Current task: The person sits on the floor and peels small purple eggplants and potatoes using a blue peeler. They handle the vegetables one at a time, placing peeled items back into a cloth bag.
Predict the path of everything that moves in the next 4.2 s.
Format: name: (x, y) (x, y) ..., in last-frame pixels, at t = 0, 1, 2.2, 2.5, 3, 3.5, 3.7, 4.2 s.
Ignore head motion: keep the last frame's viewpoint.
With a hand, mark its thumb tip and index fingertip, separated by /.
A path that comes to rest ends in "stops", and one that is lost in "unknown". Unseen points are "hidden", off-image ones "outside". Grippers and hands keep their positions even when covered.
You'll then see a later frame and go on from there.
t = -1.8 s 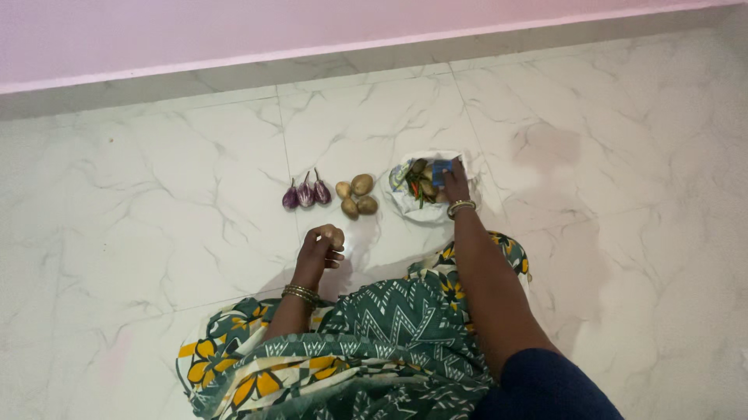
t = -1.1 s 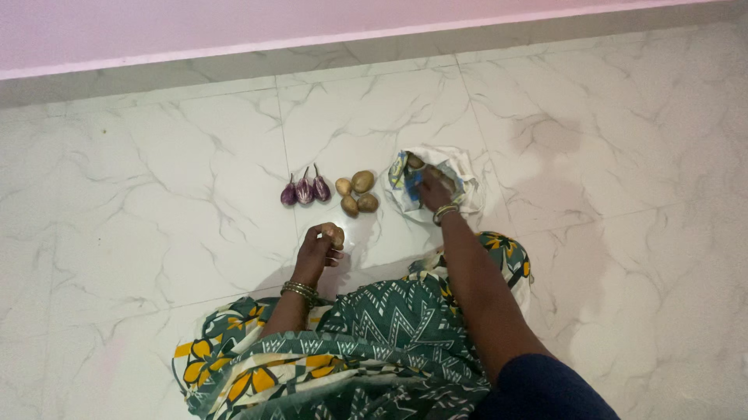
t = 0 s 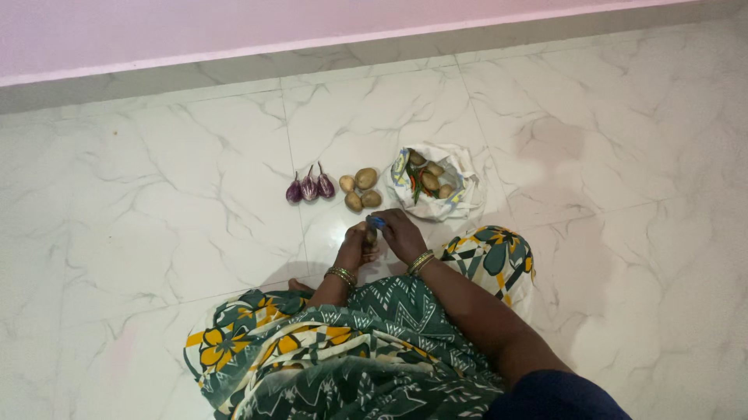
brown potato: (369, 232) (354, 226) (367, 229) stops
blue peeler: (376, 222) (362, 228) (455, 190) (441, 204) (434, 199) (413, 211) (421, 204) (416, 203)
right hand: (383, 229)/(375, 216) (377, 240)/(364, 219) (455, 190)/(458, 186) (437, 192)/(440, 190) (428, 192)/(429, 182) (413, 208)/(407, 201) (420, 201)/(417, 195) (417, 202)/(413, 196)

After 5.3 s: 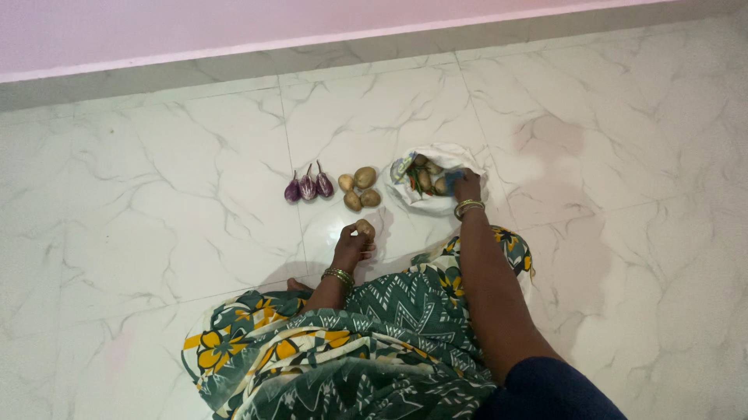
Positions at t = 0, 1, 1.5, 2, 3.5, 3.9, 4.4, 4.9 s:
blue peeler: (452, 181) (442, 174) (433, 154) (402, 207) (368, 227) (364, 229) (366, 230) (370, 225)
right hand: (457, 171)/(457, 163) (442, 170)/(439, 161) (433, 144)/(430, 129) (408, 207)/(399, 198) (374, 236)/(367, 216) (375, 235)/(363, 218) (373, 238)/(365, 217) (377, 230)/(366, 216)

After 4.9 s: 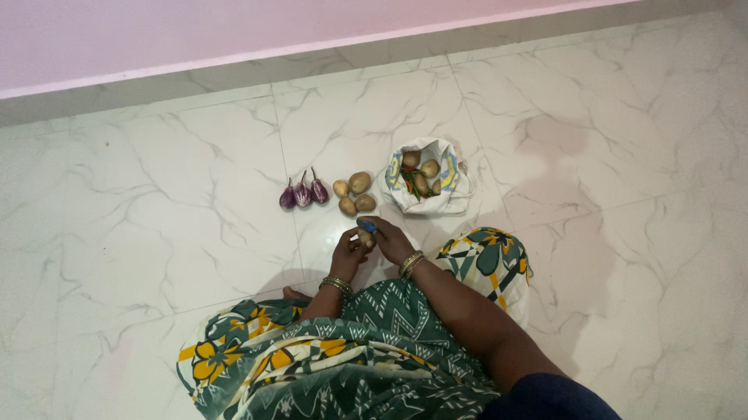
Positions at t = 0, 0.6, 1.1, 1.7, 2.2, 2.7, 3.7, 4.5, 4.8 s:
brown potato: (366, 237) (348, 229) (360, 231) stops
left hand: (366, 244)/(359, 230) (351, 233)/(345, 229) (360, 234)/(355, 230) (360, 236)/(358, 234) (362, 236)/(356, 233) (359, 239)/(354, 234) (362, 240)/(352, 227) (353, 232)/(361, 236) (348, 232)/(364, 239)
right hand: (374, 231)/(363, 218) (364, 251)/(354, 217) (361, 247)/(359, 213) (362, 249)/(353, 220) (360, 246)/(360, 215) (362, 248)/(355, 225) (360, 247)/(358, 214) (364, 241)/(357, 216) (358, 247)/(352, 216)

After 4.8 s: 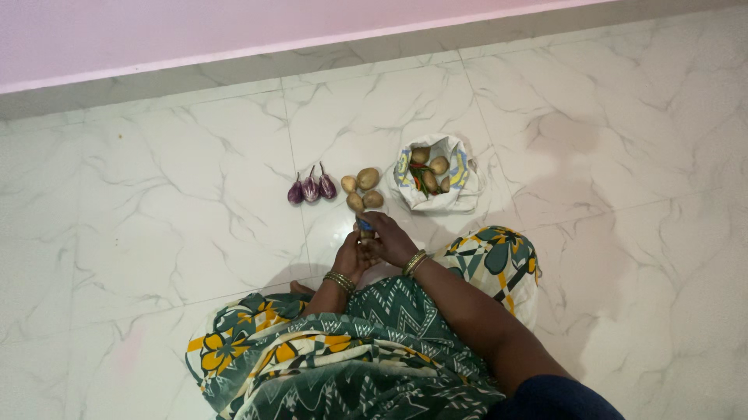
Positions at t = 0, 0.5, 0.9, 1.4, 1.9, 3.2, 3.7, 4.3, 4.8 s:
brown potato: (365, 232) (367, 234) (365, 232) (369, 232) (366, 230) (364, 236) (370, 228) (387, 215) (364, 210)
blue peeler: (365, 225) (363, 223) (365, 226) (368, 222) (367, 224) (362, 235) (373, 222) (391, 211) (365, 214)
left hand: (356, 229)/(372, 236) (358, 229)/(372, 234) (355, 227)/(364, 231) (369, 234)/(366, 228) (367, 231)/(362, 227) (371, 239)/(364, 228) (371, 232)/(363, 223) (391, 224)/(378, 207) (371, 216)/(365, 203)
right hand: (365, 244)/(360, 214) (367, 246)/(360, 214) (371, 239)/(361, 212) (370, 245)/(365, 215) (373, 242)/(365, 215) (369, 249)/(359, 224) (376, 242)/(376, 215) (385, 232)/(391, 198) (374, 231)/(363, 199)

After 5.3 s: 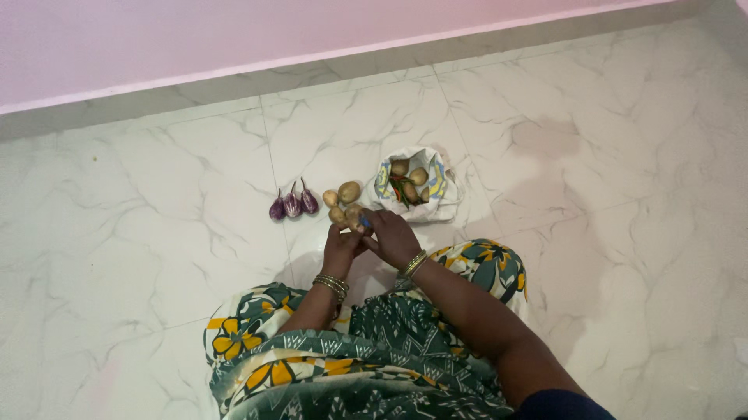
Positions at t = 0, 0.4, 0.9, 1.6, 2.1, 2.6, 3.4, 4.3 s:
brown potato: (358, 222) (359, 232) (364, 235) (367, 242) (363, 246) (366, 241) (366, 240) (351, 228)
blue peeler: (366, 220) (362, 226) (369, 228) (369, 232) (361, 242) (368, 230) (372, 232) (360, 228)
left hand: (360, 231)/(352, 225) (363, 240)/(352, 226) (361, 237)/(355, 234) (369, 250)/(358, 235) (363, 246)/(357, 243) (368, 250)/(357, 235) (368, 239)/(370, 241) (356, 235)/(354, 230)
right hand: (366, 240)/(365, 211) (361, 248)/(356, 216) (366, 247)/(365, 217) (367, 255)/(362, 223) (368, 255)/(353, 230) (366, 256)/(363, 223) (377, 246)/(361, 224) (360, 254)/(356, 212)

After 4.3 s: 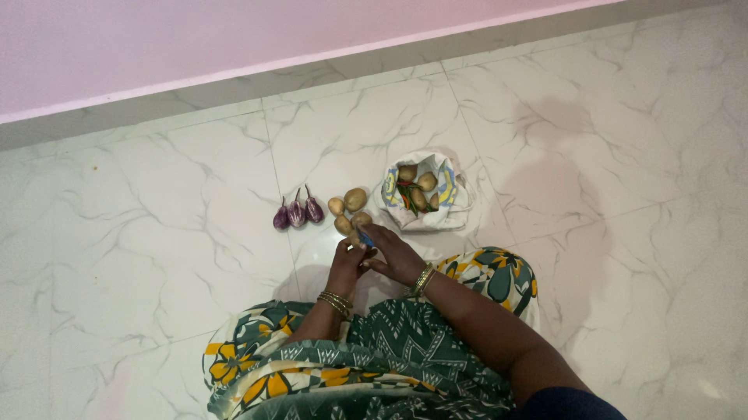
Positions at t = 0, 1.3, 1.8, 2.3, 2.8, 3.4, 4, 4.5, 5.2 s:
brown potato: (358, 238) (373, 246) stops
left hand: (362, 245)/(360, 239) (377, 254)/(368, 239) (372, 249)/(365, 240) (372, 253)/(363, 238) stops

